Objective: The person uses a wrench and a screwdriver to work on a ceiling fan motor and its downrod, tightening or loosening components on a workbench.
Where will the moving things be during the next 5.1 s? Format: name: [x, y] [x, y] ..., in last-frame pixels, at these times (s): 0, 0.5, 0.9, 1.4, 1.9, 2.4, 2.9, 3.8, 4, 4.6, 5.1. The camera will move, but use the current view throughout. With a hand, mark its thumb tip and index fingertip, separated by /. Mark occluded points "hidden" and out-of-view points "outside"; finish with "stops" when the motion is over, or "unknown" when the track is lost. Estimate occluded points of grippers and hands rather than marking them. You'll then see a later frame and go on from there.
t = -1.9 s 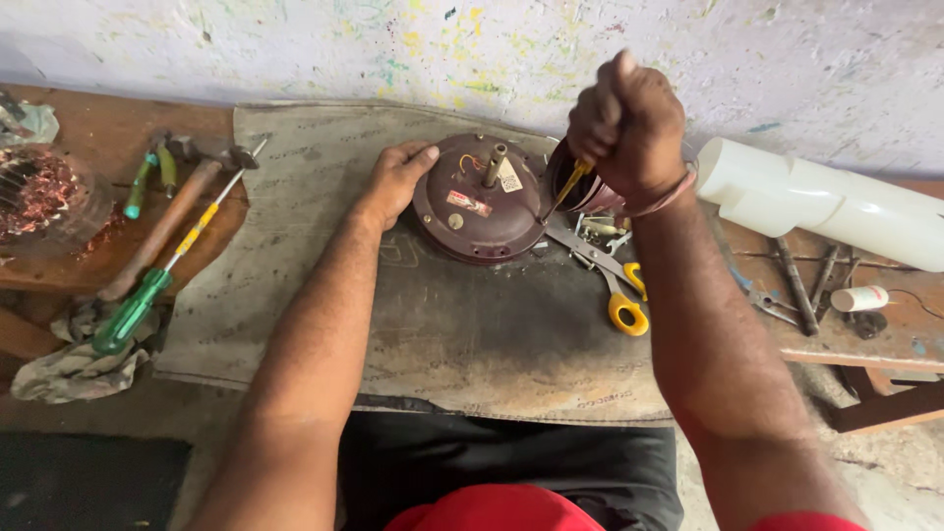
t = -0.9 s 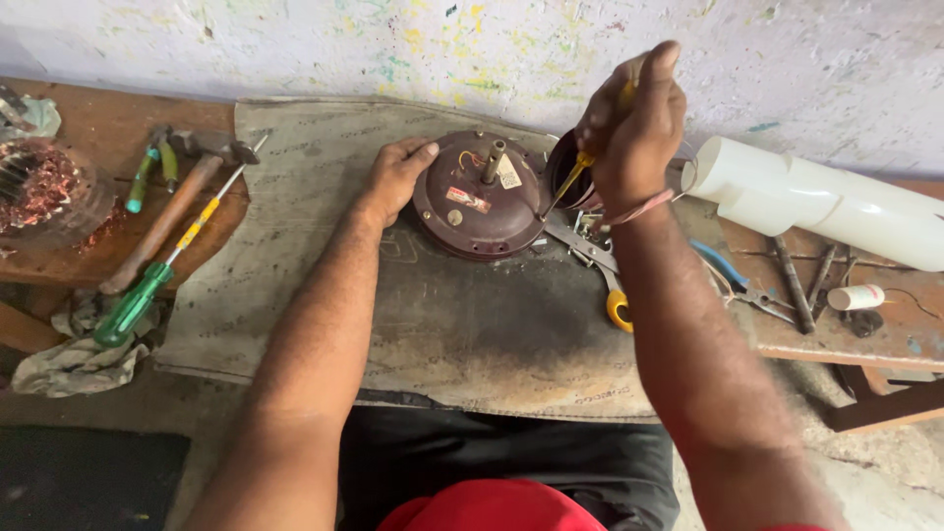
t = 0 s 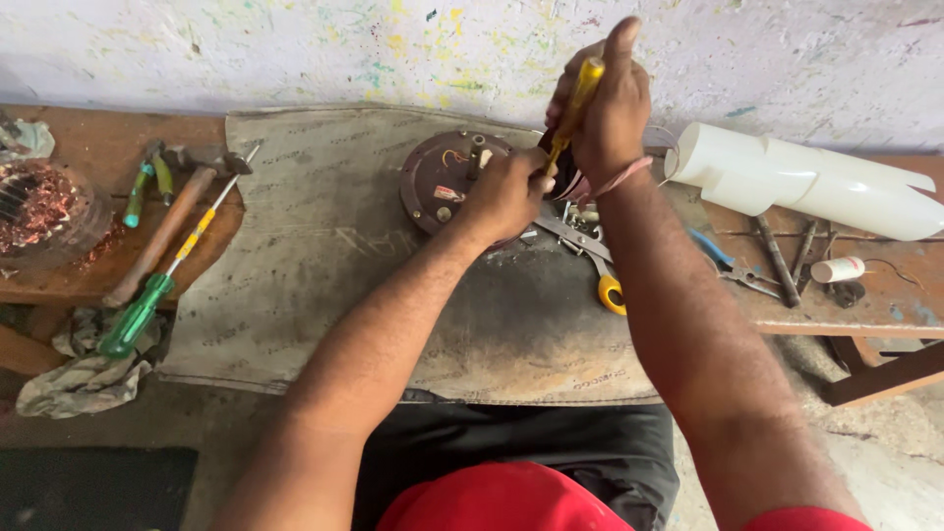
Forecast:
maroon ceiling fan motor: [459, 187] [459, 187] [459, 187] [459, 187] [459, 187] [459, 187] [459, 187] [470, 196] [469, 197] [466, 205] [466, 208]
small yellow screwdriver: [566, 130] [565, 118] [564, 109] [574, 110] [578, 124] [660, 205] [596, 266] [625, 264] [626, 263] [669, 255] [592, 124]
left hand: [551, 177]/[549, 170] [548, 180]/[552, 170] [553, 183]/[543, 172] [556, 187]/[535, 174] [553, 200]/[528, 185] [525, 213]/[527, 206] [561, 206]/[555, 199] [415, 208]/[398, 195] [405, 177]/[404, 166] [421, 159]/[431, 151] [417, 159]/[421, 159]
right hand: [637, 26]/[577, 67] [602, 69]/[562, 73] [580, 80]/[564, 93] [565, 97]/[570, 100] [552, 131]/[560, 119] [634, 204]/[636, 194] [596, 262]/[586, 245] [614, 248]/[616, 239] [614, 246]/[614, 237] [635, 237]/[658, 223] [586, 126]/[663, 52]

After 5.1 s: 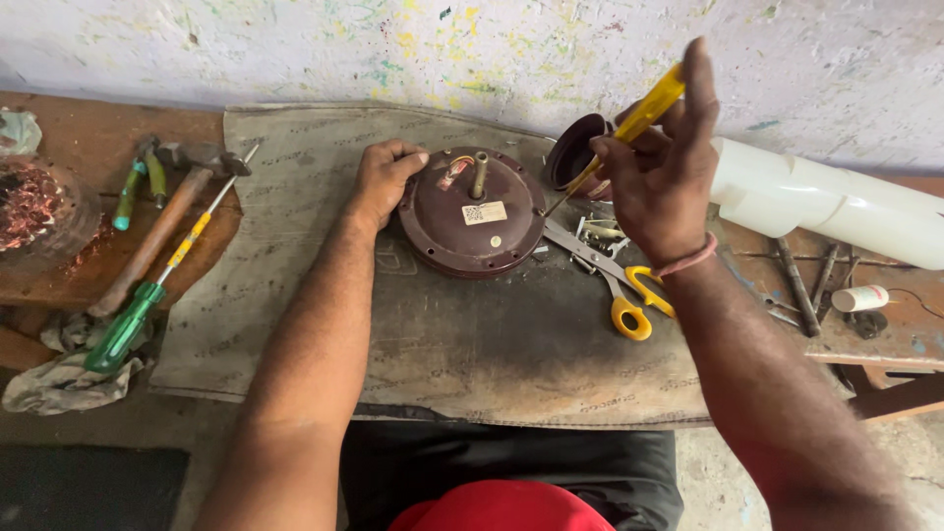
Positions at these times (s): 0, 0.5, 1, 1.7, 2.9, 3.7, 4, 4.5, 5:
small yellow screwdriver: [619, 137] [603, 134] [600, 134] [583, 153] [592, 147] [573, 157] [575, 146] [577, 137] [582, 136]
left hand: [424, 158]/[428, 158] [426, 155]/[427, 157] [427, 155]/[428, 156] [429, 158]/[439, 150] [426, 154]/[437, 147] [424, 157]/[433, 148] [423, 159]/[432, 151] [423, 156]/[432, 149] [395, 129]/[388, 123]
right hand: [611, 137]/[710, 64] [601, 142]/[662, 60] [596, 146]/[646, 67] [659, 52]/[620, 92] [667, 31]/[636, 74] [613, 22]/[612, 100] [626, 15]/[599, 78] [657, 13]/[604, 68] [643, 26]/[590, 78]

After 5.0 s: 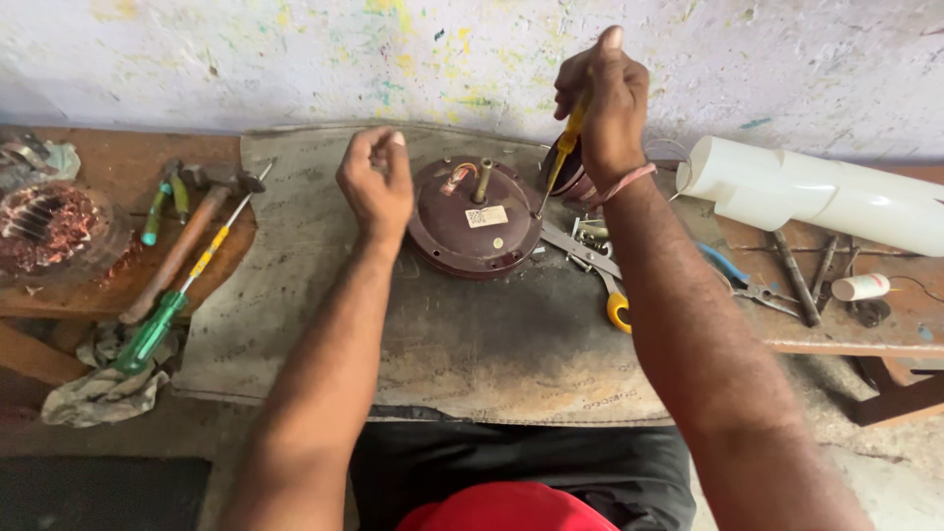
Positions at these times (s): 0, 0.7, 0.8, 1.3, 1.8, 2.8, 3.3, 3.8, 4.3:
small yellow screwdriver: [569, 136] [575, 111] [572, 112] [571, 110] [561, 104] [630, 114] [583, 286] [573, 301] [579, 298]
left hand: [396, 138]/[390, 132] [556, 178]/[550, 170] [559, 180]/[547, 171] [555, 178]/[547, 176] [551, 172]/[543, 176] [543, 200]/[546, 188] [546, 200]/[539, 189] [595, 223]/[599, 224] [437, 191]/[413, 162]
right hand: [618, 32]/[575, 82] [613, 56]/[586, 68] [588, 78]/[588, 83] [617, 82]/[569, 86] [602, 84]/[557, 91] [664, 94]/[623, 94] [587, 284]/[573, 267] [582, 303]/[567, 288] [589, 304]/[577, 286]

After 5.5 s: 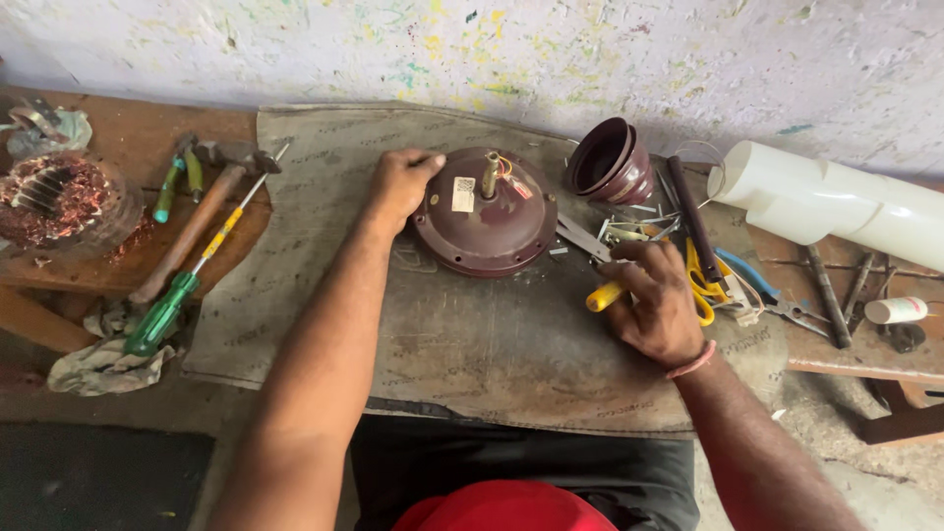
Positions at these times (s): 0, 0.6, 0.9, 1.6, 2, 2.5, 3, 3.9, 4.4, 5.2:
small yellow screwdriver: [612, 291] [616, 104] [618, 107] [615, 110] [608, 121] [600, 131] [593, 137] [604, 130] [601, 139] [584, 137]
right hand: [613, 296]/[602, 267] [604, 113]/[686, 7] [605, 115]/[682, 20] [605, 120]/[664, 35] [625, 111]/[628, 75] [672, 17]/[633, 72] [652, 14]/[635, 76] [683, 18]/[642, 59] [678, 30]/[640, 67] [628, 35]/[618, 75]

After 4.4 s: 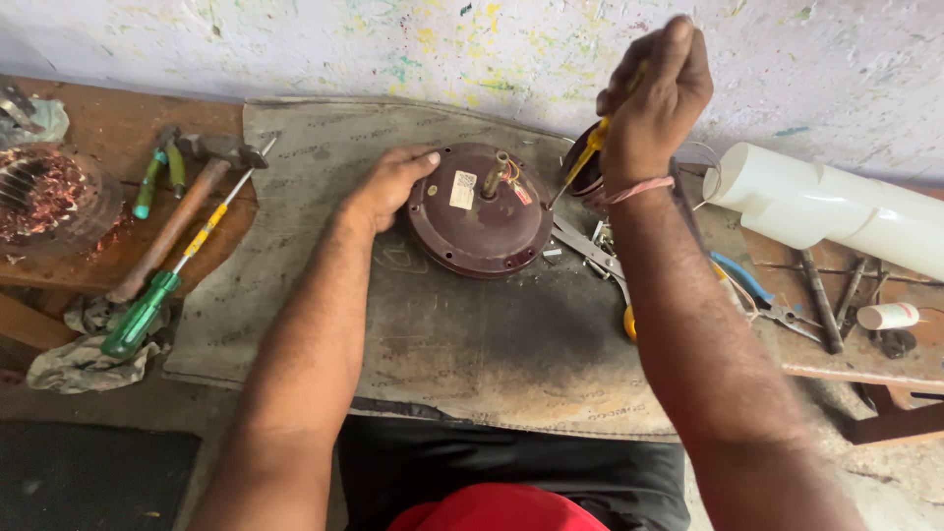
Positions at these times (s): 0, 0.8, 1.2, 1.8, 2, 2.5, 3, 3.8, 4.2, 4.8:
maroon ceiling fan motor: [481, 209] [483, 188] [482, 203] [491, 181] [495, 171] [485, 186] [531, 239] stops
small yellow screwdriver: [596, 139] [579, 133] [616, 148] [600, 136] [602, 133] [597, 131] [727, 222] [683, 268] [697, 278] [697, 278]
long green-handled screwdriver: [189, 251] [189, 251] [189, 251] [189, 251] [189, 251] [189, 251] [169, 265] [238, 183] [522, 235] [805, 150]
left hand: [434, 157]/[447, 155] [434, 158]/[449, 152] [433, 153]/[445, 146] [438, 158]/[454, 155] [437, 156]/[454, 152] [420, 156]/[430, 153] [261, 200]/[231, 171] [285, 163]/[282, 128] [517, 190]/[513, 180] [574, 169]/[598, 107]
right hand: [676, 26]/[637, 64] [625, 30]/[614, 72] [706, 50]/[681, 81] [687, 39]/[655, 72] [676, 35]/[652, 74] [665, 42]/[636, 77] [753, 241]/[747, 254] [623, 295]/[624, 279] [540, 311]/[541, 248] [782, 134]/[779, 142]

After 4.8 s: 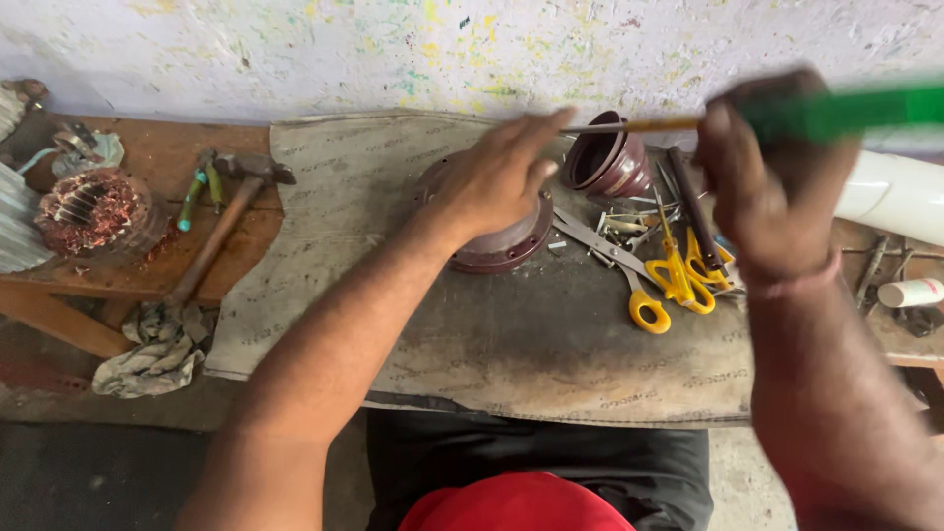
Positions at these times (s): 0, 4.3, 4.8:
long green-handled screwdriver: [723, 122] hidden [476, 12]
left hand: [556, 165]/[571, 106] [479, 115]/[464, 83] [474, 17]/[482, 9]

